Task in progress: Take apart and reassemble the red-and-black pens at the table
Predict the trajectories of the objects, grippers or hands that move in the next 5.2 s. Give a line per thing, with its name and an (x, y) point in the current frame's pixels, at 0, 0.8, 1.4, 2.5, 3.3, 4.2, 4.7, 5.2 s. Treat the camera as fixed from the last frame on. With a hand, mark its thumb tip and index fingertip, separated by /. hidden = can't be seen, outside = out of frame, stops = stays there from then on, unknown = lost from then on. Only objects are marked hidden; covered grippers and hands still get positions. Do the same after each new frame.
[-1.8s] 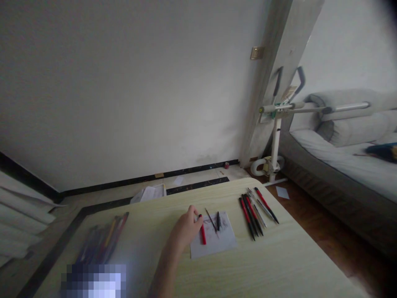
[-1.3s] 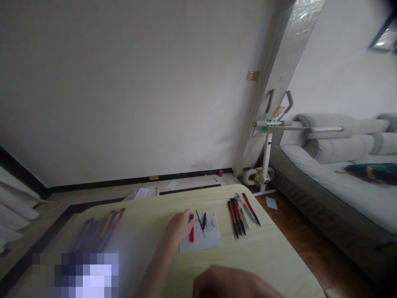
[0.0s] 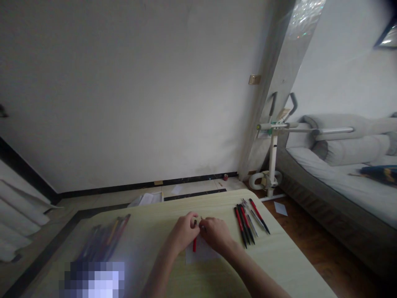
red pen barrel: (195, 238) (168, 207) (169, 204) (164, 204) stops
left hand: (196, 227)/(200, 219) (168, 204)/(168, 199) (167, 203)/(167, 199) (164, 202)/(164, 197) stops
right hand: (203, 228)/(201, 230) (203, 230)/(201, 232) (179, 217)/(179, 218) (178, 214)/(177, 216) (171, 227)/(169, 229) (177, 223)/(174, 224) (168, 230)/(167, 233) (167, 232)/(164, 236)

